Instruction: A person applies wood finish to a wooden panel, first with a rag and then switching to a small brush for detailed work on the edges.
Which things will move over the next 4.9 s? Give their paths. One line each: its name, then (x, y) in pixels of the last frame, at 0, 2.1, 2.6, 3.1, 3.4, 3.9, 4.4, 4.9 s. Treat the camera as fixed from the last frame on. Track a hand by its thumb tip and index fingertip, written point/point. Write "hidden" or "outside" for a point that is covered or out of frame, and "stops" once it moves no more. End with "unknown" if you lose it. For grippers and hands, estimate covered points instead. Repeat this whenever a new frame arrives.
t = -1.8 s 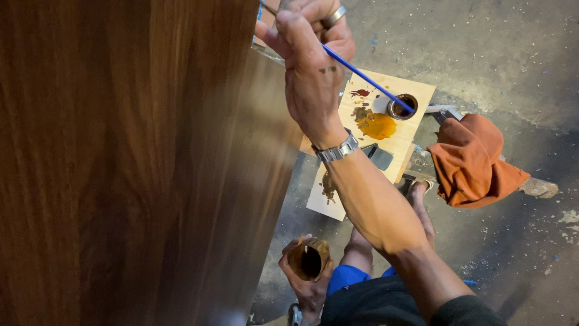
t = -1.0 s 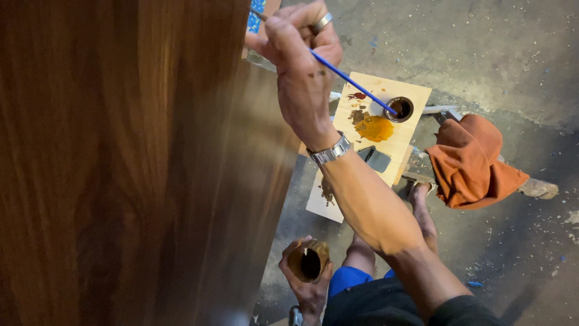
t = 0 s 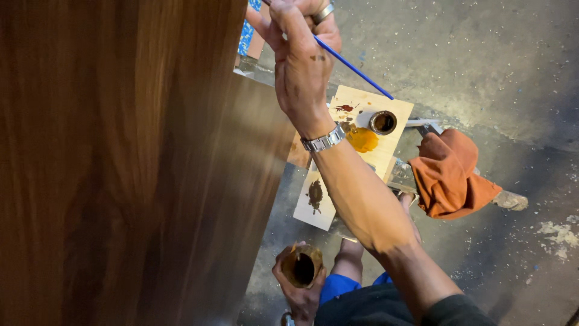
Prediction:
small blue-handled paintbrush: (324, 46) outside outside outside (368, 182) (359, 216) (354, 212) (376, 207)
stained open can of wood finish: (301, 266) (297, 263) (297, 262) (298, 261) (295, 260) (290, 255) (289, 257) (291, 264)
left hand: (324, 268)/(287, 249) (320, 266)/(284, 247) (319, 263)/(283, 246) (319, 264)/(284, 245) (318, 261)/(282, 247) (316, 254)/(280, 240) (315, 258)/(279, 245) (316, 262)/(280, 250)
right hand: (274, 4)/(298, 26) (303, 3)/outside (312, 13)/outside outside (349, 169)/(345, 166) (351, 206)/(354, 208) (347, 204)/(351, 207) (366, 194)/(367, 195)

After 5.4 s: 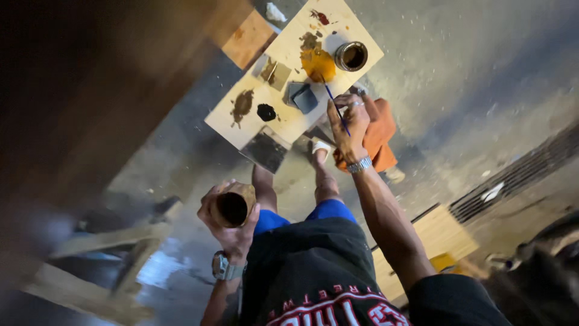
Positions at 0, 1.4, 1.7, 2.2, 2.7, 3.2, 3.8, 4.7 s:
small blue-handled paintbrush: (335, 105) (337, 101) (337, 100) (336, 102) (341, 96) (341, 97) (341, 98) (339, 73)
stained open can of wood finish: (233, 206) (276, 238) (277, 239) (276, 242) (276, 241) (279, 241) (278, 240) (276, 245)
left hand: (262, 201)/(216, 192) (297, 232)/(260, 230) (299, 233)/(260, 231) (299, 234)/(262, 234) (298, 233)/(259, 234) (300, 235)/(263, 234) (299, 234)/(262, 235) (298, 238)/(260, 240)
right hand: (330, 100)/(335, 103) (331, 98)/(334, 101) (334, 99)/(334, 99) (332, 100)/(333, 102) (334, 95)/(333, 96) (340, 95)/(338, 98) (341, 96)/(335, 94) (331, 67)/(328, 70)

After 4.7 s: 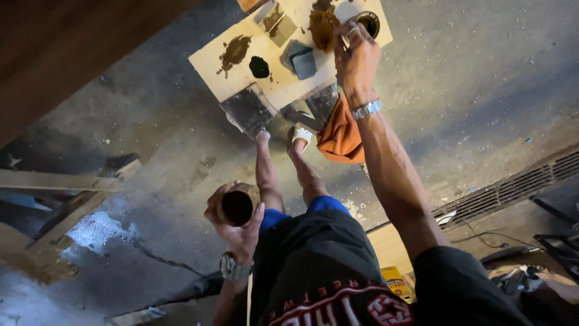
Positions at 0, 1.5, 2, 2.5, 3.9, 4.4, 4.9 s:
small blue-handled paintbrush: (345, 43) (348, 77) (351, 72) outside outside outside outside
stained open can of wood finish: (238, 205) (245, 198) (244, 188) (232, 156) (157, 70) (167, 84) (168, 82)
left hand: (263, 203)/(222, 195) (272, 197)/(230, 182) (276, 190)/(237, 172) (260, 166)/(226, 135) (191, 101)/(149, 30) (196, 111)/(158, 49) (201, 113)/(158, 50)
right hand: (338, 34)/(334, 35) (344, 80)/(347, 77) (352, 73)/(356, 79) outside unknown

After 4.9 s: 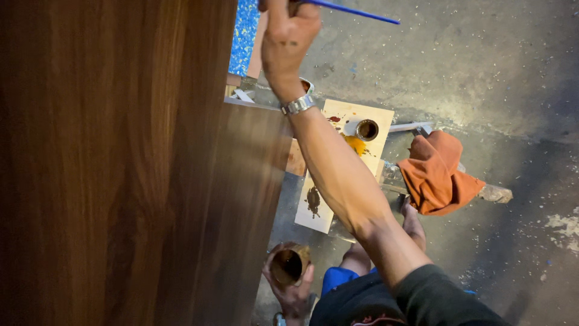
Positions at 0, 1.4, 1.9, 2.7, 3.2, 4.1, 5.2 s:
small blue-handled paintbrush: (327, 5) (310, 17) (309, 18) (312, 19) (345, 47) outside outside
stained open can of wood finish: (289, 264) (285, 267) (284, 267) (284, 267) (284, 266) (569, 149) (475, 102)
left hand: (312, 268)/(276, 252) (308, 269)/(272, 254) (307, 270)/(271, 255) (307, 271)/(270, 255) (306, 269)/(271, 254) outside/(539, 138) (490, 65)/(458, 127)
right hand: outside/(257, 14) (256, 5)/(258, 34) (254, 5)/(257, 33) (254, 8)/(263, 35) (313, 49)/(317, 34) outside (470, 1)/outside

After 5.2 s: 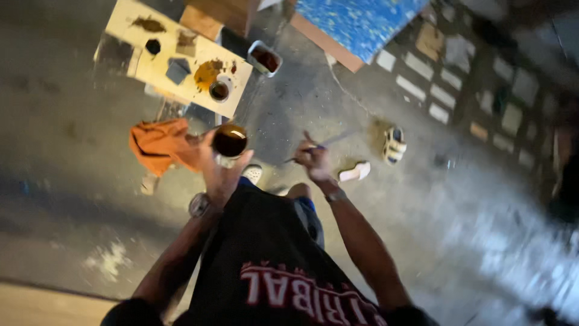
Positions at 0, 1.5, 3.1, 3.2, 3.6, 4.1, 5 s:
small blue-handled paintbrush: (318, 148) outside outside (364, 20) (408, 84) (408, 160) outside
stained open can of wood finish: (230, 142) (288, 173) (295, 175) (298, 172) (332, 132) (355, 157) outside
left hand: (251, 153)/(214, 131) (306, 167)/(275, 173) (312, 172)/(281, 178) (315, 168)/(285, 172) (350, 128)/(318, 124) (374, 153)/(338, 151) (159, 324)/outside
right hand: (292, 155)/(295, 154) outside outside (375, 16)/(356, 22) (397, 92)/(395, 87) (390, 172)/(388, 168) outside

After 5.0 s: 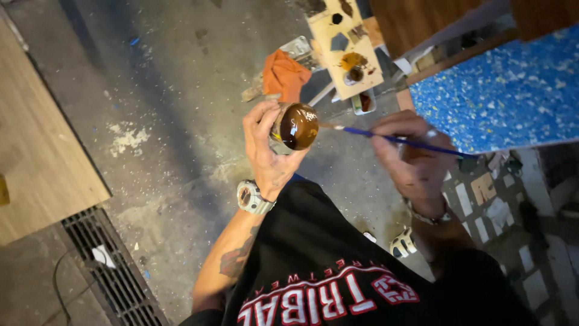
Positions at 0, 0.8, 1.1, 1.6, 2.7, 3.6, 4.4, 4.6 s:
small blue-handled paintbrush: (398, 139) outside outside outside outside (513, 39) (515, 46) (517, 46)
stained open can of wood finish: (294, 127) outside outside outside outside outside outside outside
left hand: (311, 129)/(278, 108) outside outside outside outside outside outside outside
right hand: (369, 136)/(376, 130) outside outside outside outside (511, 42)/(501, 43) (516, 49)/(505, 51) (518, 48)/(507, 49)

